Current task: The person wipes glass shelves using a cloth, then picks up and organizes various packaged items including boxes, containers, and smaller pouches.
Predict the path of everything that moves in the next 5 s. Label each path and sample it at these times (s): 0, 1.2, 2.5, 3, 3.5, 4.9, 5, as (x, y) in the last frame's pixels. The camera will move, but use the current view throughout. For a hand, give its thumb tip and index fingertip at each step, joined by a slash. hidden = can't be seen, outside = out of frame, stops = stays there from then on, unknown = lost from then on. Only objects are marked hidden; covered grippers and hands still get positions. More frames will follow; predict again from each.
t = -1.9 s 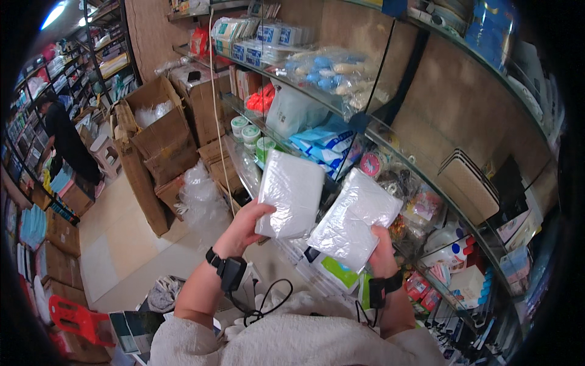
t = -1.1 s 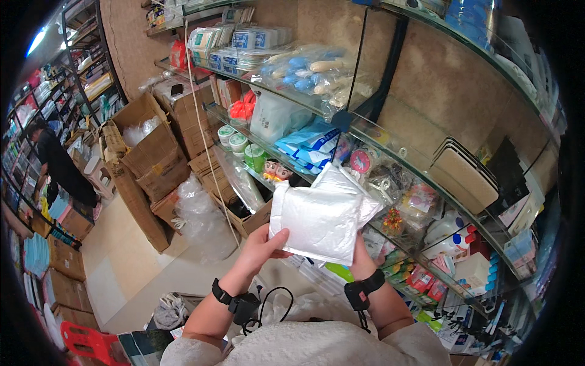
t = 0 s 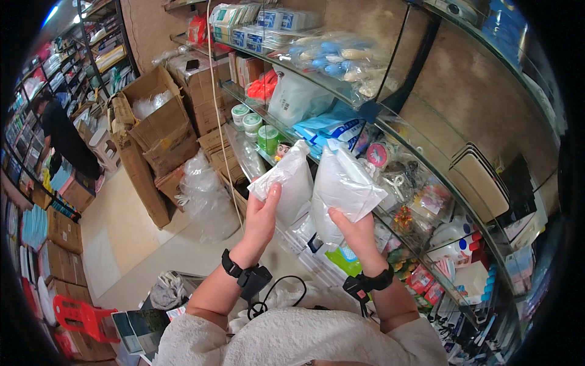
white plastic-wrapped packet: (287, 183) (344, 170) (429, 107) (429, 92) (434, 95) hidden hidden
white plastic-wrapped packet: (343, 190) (396, 154) hidden hidden hidden hidden hidden
left hand: (273, 184)/(273, 174) (343, 184)/(344, 155) (432, 115)/(420, 73) (427, 136)/(422, 101) (430, 138)/(424, 112) (299, 242)/(292, 236) (304, 241)/(297, 233)
right hand: (334, 211)/(340, 193) (376, 178)/(385, 151) (441, 99)/(439, 79) (439, 82)/(448, 80) (447, 84)/(457, 65) (314, 258)/(313, 248) (314, 253)/(312, 244)

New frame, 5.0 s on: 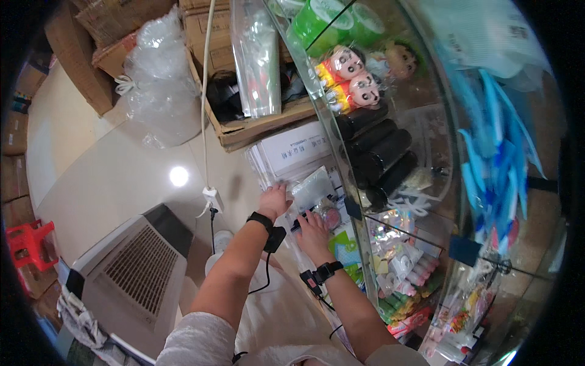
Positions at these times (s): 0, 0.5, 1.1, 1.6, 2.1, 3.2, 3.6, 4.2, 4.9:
white textured packets in clear wrap: (312, 188) (315, 186) (256, 183) (321, 265) outside hidden hidden hidden hidden
left hand: (289, 204)/(282, 186) (304, 207)/(297, 188) (249, 204)/(240, 192) (299, 298)/(294, 265) outside unknown
right hand: (298, 235)/(300, 218) (308, 225)/(306, 215) (301, 205)/(301, 198) (329, 240)/(311, 225) (426, 357)/(409, 334) unknown

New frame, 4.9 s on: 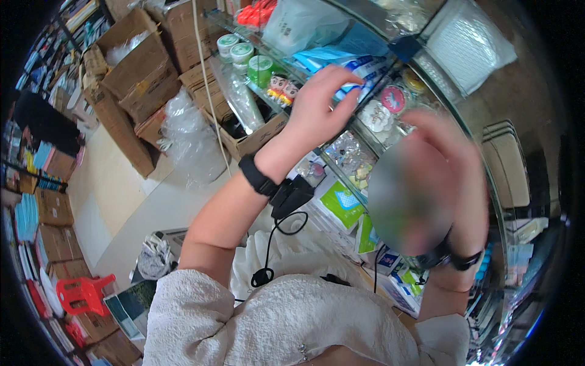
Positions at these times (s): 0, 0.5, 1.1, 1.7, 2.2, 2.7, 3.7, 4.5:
wrapped round pink compacts: (315, 170) (315, 170) (312, 169) (308, 169) (314, 167) (313, 179) (307, 183) (282, 184)
small beige square pouch: hidden (301, 170) (301, 170) (301, 170) (306, 169) (303, 185) (288, 186) hidden
left hand: (353, 95)/(355, 86) (237, 191)/(240, 192) (290, 194)/(289, 195) (297, 180)/(293, 181) (301, 173)/(297, 169) (300, 189)/(297, 186) (290, 191)/(286, 190) (275, 192)/(287, 195)
right hand: (403, 149)/(406, 121) (336, 225)/(336, 213) (311, 180)/(319, 169) (309, 183)/(315, 169) (310, 173)/(324, 166) (313, 185)/(320, 177) (307, 186)/(316, 178) (282, 191)/(284, 187)

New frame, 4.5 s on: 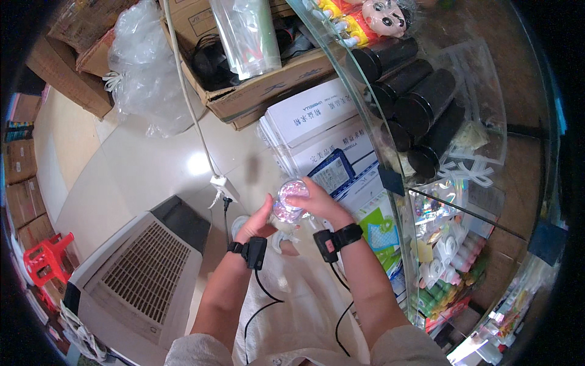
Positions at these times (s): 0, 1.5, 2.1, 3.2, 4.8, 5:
blue Nivea sachets: (332, 174) (381, 242) (481, 330) (461, 307) outside outside
wrapped round pink compacts: (291, 201) (254, 329) outside outside outside outside
small beige square pouch: hidden (329, 350) outside outside outside outside
left hand: (273, 194)/(290, 196) outside/(293, 320) outside outside outside outside
right hand: (286, 201)/(289, 187) (430, 299)/(432, 262) unknown

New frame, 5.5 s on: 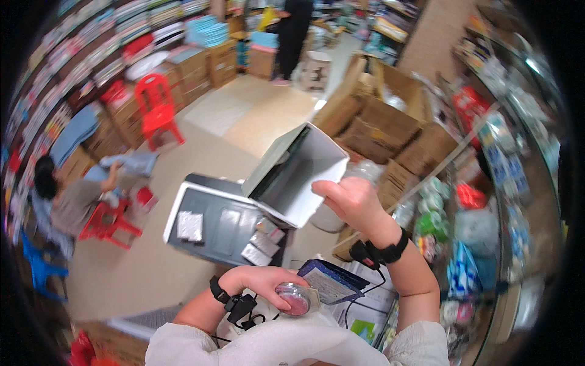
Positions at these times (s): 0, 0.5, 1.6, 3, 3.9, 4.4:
open green carton: (294, 174) (512, 296) hidden hidden hidden hidden
blue Nivea sachets: (333, 281) (387, 334) (391, 341) (449, 351) hidden hidden
wrapped round pink compacts: (292, 298) (363, 323) (378, 325) (434, 336) (445, 329) (439, 327)
small beige square pouch: (313, 298) (372, 338) (377, 342) (425, 359) (440, 349) (436, 347)
left hand: (287, 309)/(307, 289) (351, 327)/(374, 326) (370, 326)/(383, 331) (433, 334)/(438, 344) (449, 326)/(447, 345) (444, 324)/(443, 342)
right hand: (327, 198)/(319, 190) (513, 304)/(513, 305) unknown

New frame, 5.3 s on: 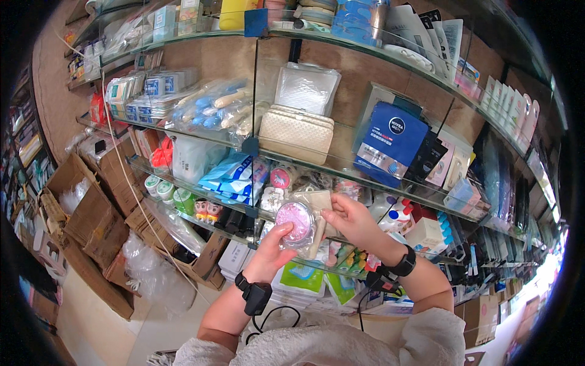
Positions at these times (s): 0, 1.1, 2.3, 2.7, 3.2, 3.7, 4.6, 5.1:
wrapped round pink compacts: (294, 223) (290, 217) (285, 209) (287, 210) (297, 219) (300, 231) (287, 241) (285, 256)
small beige square pouch: (316, 207) (313, 210) (316, 202) (316, 195) (323, 186) (326, 192) (354, 179) (321, 231)
small beige square pouch: hidden hidden hidden hidden (314, 197) (311, 204) (311, 210) (327, 252)
left hand: (291, 224)/(307, 213) (276, 211)/(293, 199) (277, 205)/(299, 195) (281, 209)/(297, 195) (288, 222)/(298, 197) (291, 237)/(302, 208) (279, 242)/(291, 218) (278, 255)/(288, 239)
right hand: (324, 214)/(321, 204) (304, 241)/(311, 202) (308, 230)/(330, 185) (322, 216)/(332, 188) (324, 210)/(325, 186) (332, 204)/(334, 185) (371, 186)/(370, 170) (329, 222)/(318, 212)

